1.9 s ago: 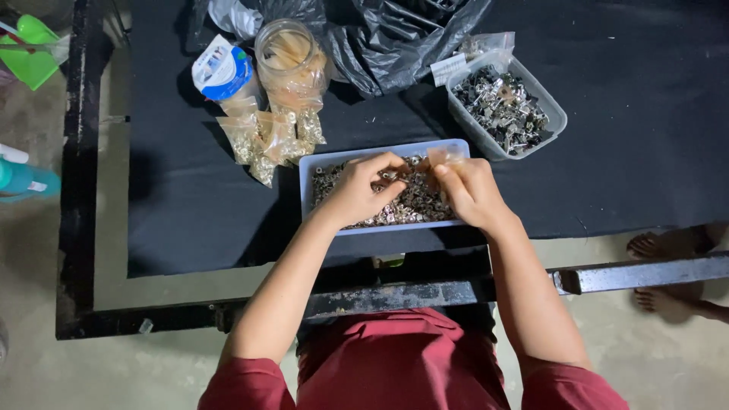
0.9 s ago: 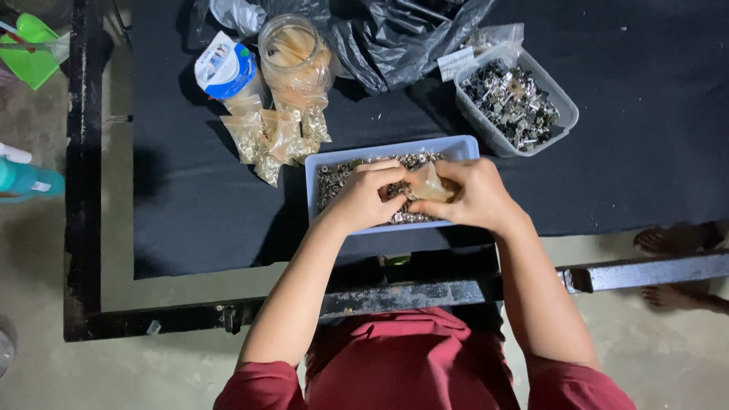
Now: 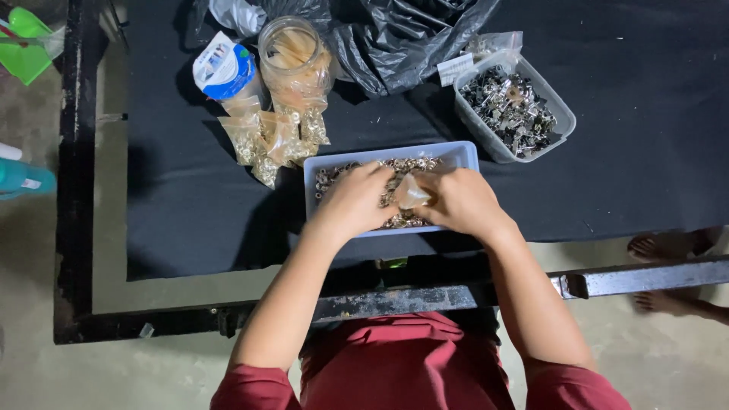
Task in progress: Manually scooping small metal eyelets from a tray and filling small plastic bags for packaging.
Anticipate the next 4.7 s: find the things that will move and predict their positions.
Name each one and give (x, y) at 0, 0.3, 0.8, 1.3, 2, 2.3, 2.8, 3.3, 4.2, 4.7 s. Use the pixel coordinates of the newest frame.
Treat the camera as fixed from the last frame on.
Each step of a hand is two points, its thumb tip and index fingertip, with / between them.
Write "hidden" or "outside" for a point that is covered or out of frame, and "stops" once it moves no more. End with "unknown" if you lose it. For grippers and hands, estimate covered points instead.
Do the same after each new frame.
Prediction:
small clear plastic bag: (412, 191) (427, 182) (429, 204) (471, 182) (449, 170) (454, 169) (451, 164) (444, 167) (421, 185) (441, 181)
left hand: (398, 211)/(395, 178) (399, 195)/(405, 172) (398, 189)/(404, 174) (386, 174)/(406, 161) (387, 183)/(395, 179) (386, 184)/(397, 177) (380, 180)/(400, 176) (418, 204)/(406, 186) (413, 188)/(401, 184) (412, 185)/(415, 176)
right hand: (415, 208)/(417, 187) (422, 201)/(430, 181) (409, 197)/(411, 196) (438, 167)/(439, 180) (428, 181)/(437, 168) (430, 181)/(442, 151) (442, 174)/(441, 150) (438, 177)/(433, 157) (429, 201)/(430, 185) (429, 184)/(432, 192)

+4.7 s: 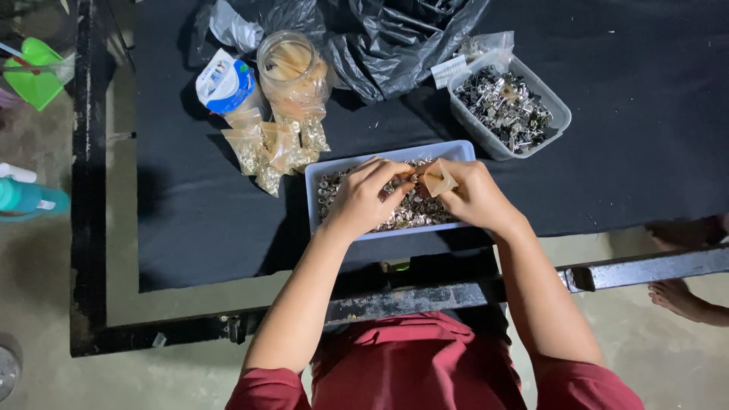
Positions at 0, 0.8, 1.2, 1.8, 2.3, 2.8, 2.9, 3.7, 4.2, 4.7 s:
small clear plastic bag: (439, 179) (437, 186) (443, 185) (424, 184) (428, 177) (386, 176) (375, 172) (352, 173) (357, 172) (359, 173)
left hand: (411, 184)/(412, 175) (414, 189)/(418, 186) (403, 195)/(407, 189) (405, 176)/(402, 171) (419, 193)/(410, 159) (390, 192)/(402, 160) (374, 187)/(387, 162) (357, 182)/(364, 159) (376, 191)/(371, 164) (374, 188)/(373, 166)
right hand: (427, 182)/(430, 190) (428, 193)/(435, 200) (432, 186)/(435, 196) (408, 200)/(427, 180) (413, 190)/(421, 177) (418, 224)/(404, 160) (426, 216)/(427, 177) (389, 202)/(387, 192) (402, 190)/(403, 187) (402, 190)/(394, 186)

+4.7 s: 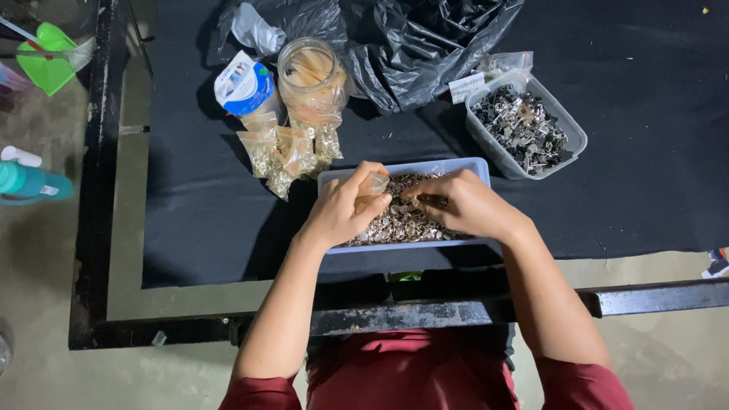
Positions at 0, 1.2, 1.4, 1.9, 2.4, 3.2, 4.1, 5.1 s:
small clear plastic bag: (372, 186) (372, 184) (371, 189) (378, 199) (377, 200) (378, 195) (345, 174) (349, 180)
left hand: (387, 202)/(388, 180) (387, 199)/(384, 178) (389, 204)/(385, 184) (398, 204)/(397, 190) (394, 205)/(392, 193) (392, 202)/(390, 188) (361, 177)/(360, 176) (367, 183)/(366, 184)
right hand: (415, 206)/(407, 201) (419, 196)/(413, 186) (419, 198)/(417, 190) (410, 196)/(406, 189) (409, 200)/(405, 193) (418, 193)/(404, 186) (402, 207)/(393, 204) (394, 203)/(398, 200)

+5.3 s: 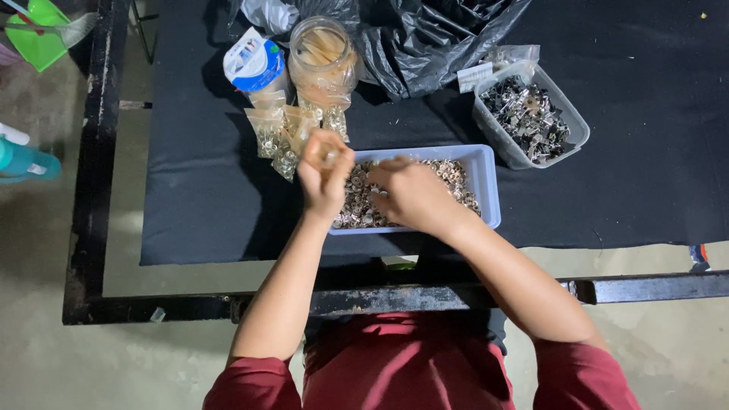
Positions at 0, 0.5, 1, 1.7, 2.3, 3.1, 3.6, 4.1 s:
small clear plastic bag: (326, 155) (317, 149) (314, 145) (309, 140) (312, 140) (321, 143) (479, 158) (592, 57)
left hand: (349, 145)/(346, 145) (338, 139)/(333, 140) (336, 133)/(331, 137) (330, 133)/(325, 135) (331, 133)/(323, 132) (343, 136)/(340, 141) (481, 163)/(484, 161) (616, 76)/(572, 86)
right hand: (374, 196)/(368, 187) (372, 217)/(374, 200) (364, 186)/(363, 176) (371, 199)/(391, 187) (344, 217)/(344, 196) (369, 201)/(369, 193) (421, 205)/(430, 203) (335, 333)/(332, 332)

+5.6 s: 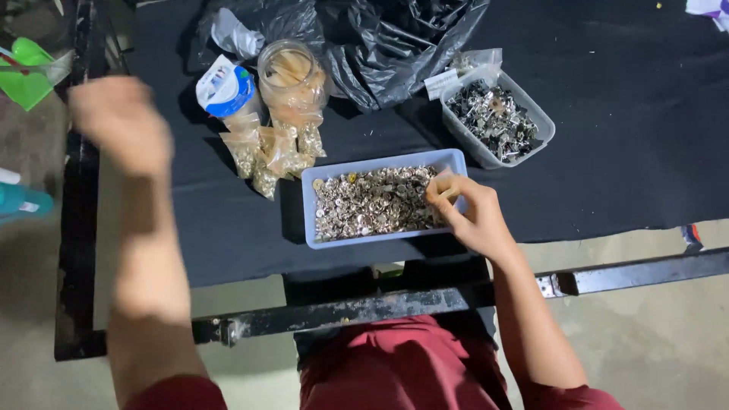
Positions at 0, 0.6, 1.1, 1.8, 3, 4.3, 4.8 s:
small clear plastic bag: (444, 188) (429, 191) (441, 173) (441, 182) (427, 179) stops
left hand: (180, 138)/(182, 128) (413, 213)/(407, 209) (426, 217)/(414, 197) (420, 219)/(419, 197) (405, 196)/(408, 182) (402, 201)/(405, 192) (409, 214)/(401, 206)
right hand: (432, 196)/(448, 211) (426, 196)/(426, 194) (425, 184)/(427, 181) (417, 197)/(434, 187) (421, 191)/(423, 186) (406, 191)/(434, 188) (406, 192)/(434, 189)

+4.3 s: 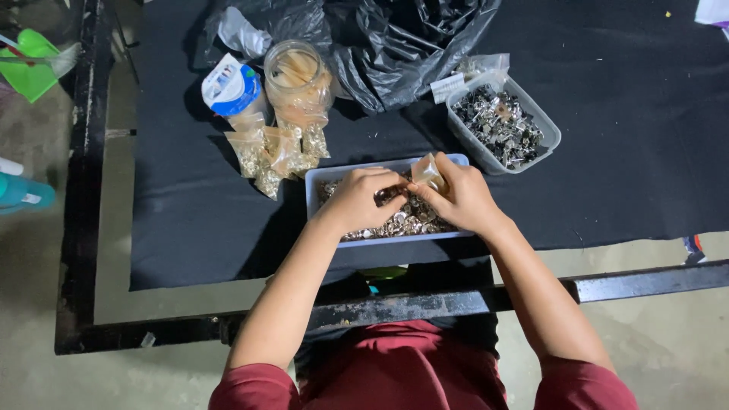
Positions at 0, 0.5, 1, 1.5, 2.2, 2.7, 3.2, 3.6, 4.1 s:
small clear plastic bag: (427, 173) (427, 175) (428, 176) (422, 183) (422, 180) (470, 181) (445, 190) (436, 175) (499, 174)
left hand: (404, 199)/(408, 189) (411, 211)/(403, 203) (408, 199)/(405, 201) (397, 174)/(387, 191) (409, 180)/(418, 168) (410, 197)/(421, 192) (412, 202)/(415, 201) (411, 191)/(412, 193) (441, 215)/(437, 207)
right hand: (409, 188)/(437, 186) (409, 190)/(437, 187) (409, 191)/(436, 187) (409, 199)/(432, 192) (410, 198)/(426, 182) (448, 176)/(458, 165) (438, 185)/(435, 173) (423, 187)/(433, 181) (478, 162)/(481, 157)

